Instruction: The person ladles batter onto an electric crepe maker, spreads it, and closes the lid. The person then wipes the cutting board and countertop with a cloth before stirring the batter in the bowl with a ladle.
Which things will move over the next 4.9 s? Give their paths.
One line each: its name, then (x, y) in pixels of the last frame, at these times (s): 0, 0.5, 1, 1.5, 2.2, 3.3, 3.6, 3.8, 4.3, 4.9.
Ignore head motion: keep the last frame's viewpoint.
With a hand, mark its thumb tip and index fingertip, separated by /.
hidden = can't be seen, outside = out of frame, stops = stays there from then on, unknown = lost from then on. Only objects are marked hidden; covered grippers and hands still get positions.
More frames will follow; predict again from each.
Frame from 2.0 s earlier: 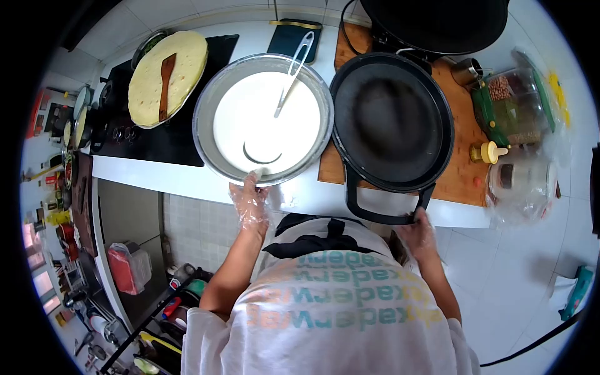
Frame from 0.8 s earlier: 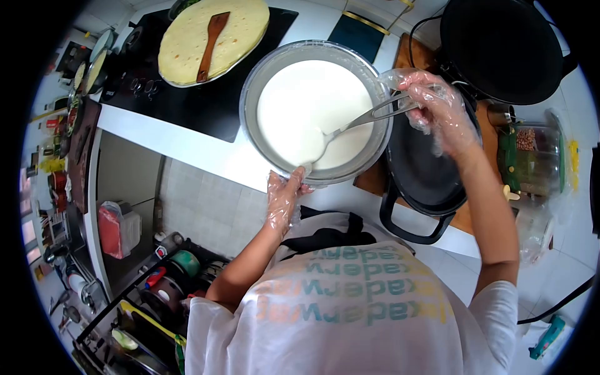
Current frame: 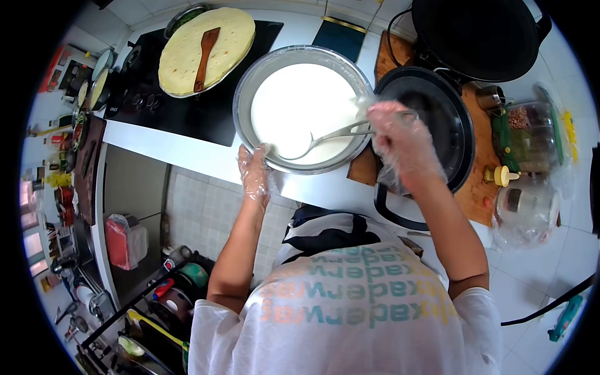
metal ladle: (337, 134) (377, 135) (321, 118) (377, 152) (311, 105) (340, 126) (378, 135) (368, 111) (380, 135) (347, 125)
left hand: (263, 144)/(259, 138) (273, 159)/(266, 152) (268, 157)/(266, 152) (266, 157)/(269, 151) (269, 156)/(270, 154) (269, 156)/(269, 152) (273, 157)/(271, 152) (271, 158)/(269, 153) (276, 160)/(275, 157) (276, 159)/(275, 157)
right hand: (372, 112)/(371, 116) (396, 150)/(392, 146) (339, 138)/(331, 124) (406, 182)/(399, 170) (337, 130)/(325, 117) (369, 144)/(358, 136) (406, 153)/(400, 145) (389, 126)/(382, 122) (411, 141)/(398, 140) (377, 127)/(365, 130)

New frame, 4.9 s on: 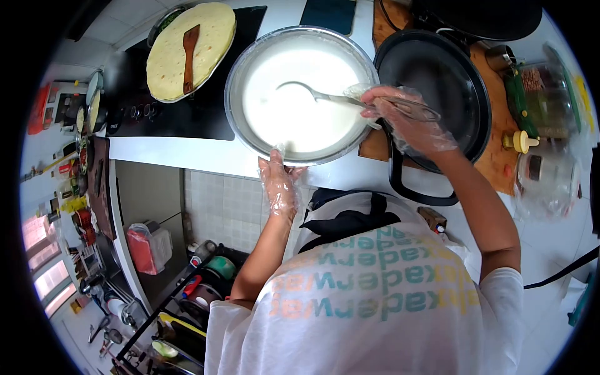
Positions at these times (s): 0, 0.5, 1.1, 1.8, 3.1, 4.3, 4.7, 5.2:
metal ladle: (349, 100) (362, 94) (391, 94) (405, 97) (495, 118) (525, 126) (498, 103) (373, 88)
right hand: (379, 100)/(367, 105) (392, 94)/(385, 93) (435, 79)/(421, 81) (454, 83)/(438, 82) (529, 127)/(517, 120) (534, 161)/(538, 150) (531, 127)/(524, 120) (377, 118)/(368, 101)

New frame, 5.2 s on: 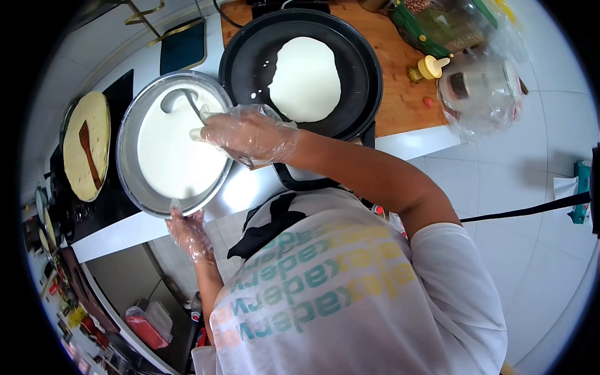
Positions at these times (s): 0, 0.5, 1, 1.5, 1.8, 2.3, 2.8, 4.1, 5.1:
metal ladle: (201, 118) (228, 123) (221, 113) (228, 110) (229, 111) (248, 93) (353, 47) (445, 66) (394, 59)
left hand: (174, 208)/(173, 203) (174, 207)/(172, 202) (173, 207)/(176, 205) (173, 206)/(176, 202) (173, 207)/(177, 202) (173, 206)/(175, 202) (192, 225)/(201, 227) (390, 150)/(387, 145) (292, 180)/(288, 183)
right hand: (220, 142)/(202, 133) (244, 104)/(240, 105) (239, 82)/(236, 89) (239, 86)/(242, 88) (244, 81)/(243, 90) (280, 57)/(274, 60) (397, 36)/(385, 42) (462, 65)/(456, 63) (425, 97)/(428, 89)

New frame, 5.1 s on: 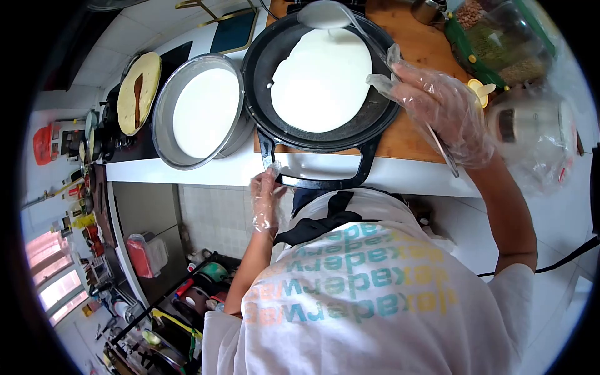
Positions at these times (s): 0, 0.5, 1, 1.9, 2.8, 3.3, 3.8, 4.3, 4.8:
metal ladle: (384, 58) (391, 25) (229, 98) (224, 106) stops
black electric crepe maker with hinged lid: (322, 80) (322, 80) (322, 80) (334, 72) (334, 66) (333, 73) (352, 97) stops
left hand: (271, 169)/(274, 172) (292, 168)/(298, 171) (282, 168)/(287, 172) (265, 136)/(272, 138) (263, 146)/(280, 151) (254, 149)/(275, 161) (251, 157)/(272, 170) stops
right hand: (407, 105)/(397, 90) (447, 31)/(436, 29) (239, 81)/(241, 79) (437, 93)/(441, 96) unknown

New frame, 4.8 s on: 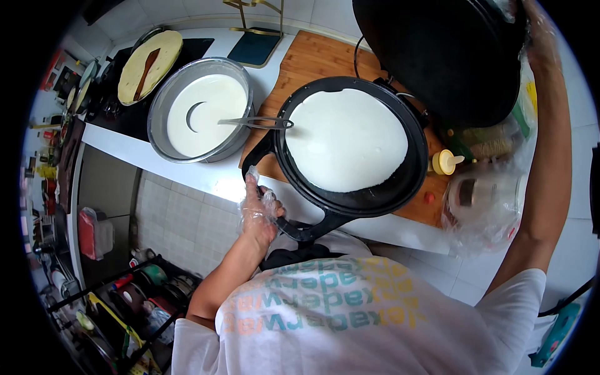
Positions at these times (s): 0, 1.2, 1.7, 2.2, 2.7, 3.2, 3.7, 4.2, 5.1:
black electric crepe maker with hinged lid: (351, 146) (362, 134) (343, 134) (318, 131) (315, 135) (328, 145) (344, 174) (349, 203) (358, 220)
left hand: (247, 172)/(263, 190) (250, 143)/(250, 154) (220, 158)/(221, 165) (235, 162)/(241, 164) (245, 161)/(251, 162) (250, 162)/(264, 171) (259, 172)/(272, 186) (241, 185)/(249, 210) (164, 188)/(179, 233)

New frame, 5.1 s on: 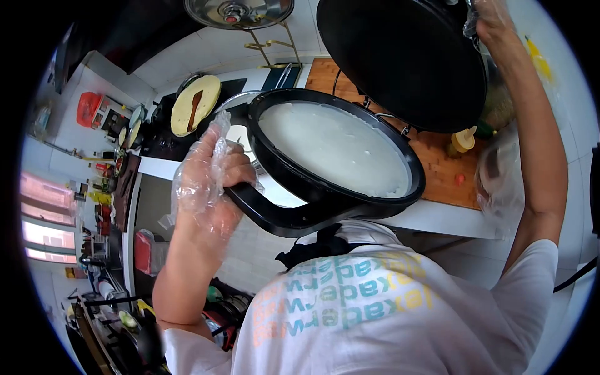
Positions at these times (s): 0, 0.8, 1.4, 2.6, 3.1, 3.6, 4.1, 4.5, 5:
black electric crepe maker with hinged lid: (334, 150) (346, 145) (334, 144) (297, 148) (325, 151) (326, 144) (334, 135) (348, 121) (338, 105)
left hand: (215, 125)/(219, 143) (211, 99)/(205, 127) (199, 147)/(210, 157) (276, 178)/(280, 192) (287, 180)/(294, 183) (300, 177)/(301, 195) (322, 179)/(320, 196) (325, 172)/(331, 177) (301, 155)/(308, 161)
right hand: outside (534, 16)/(531, 35) unknown

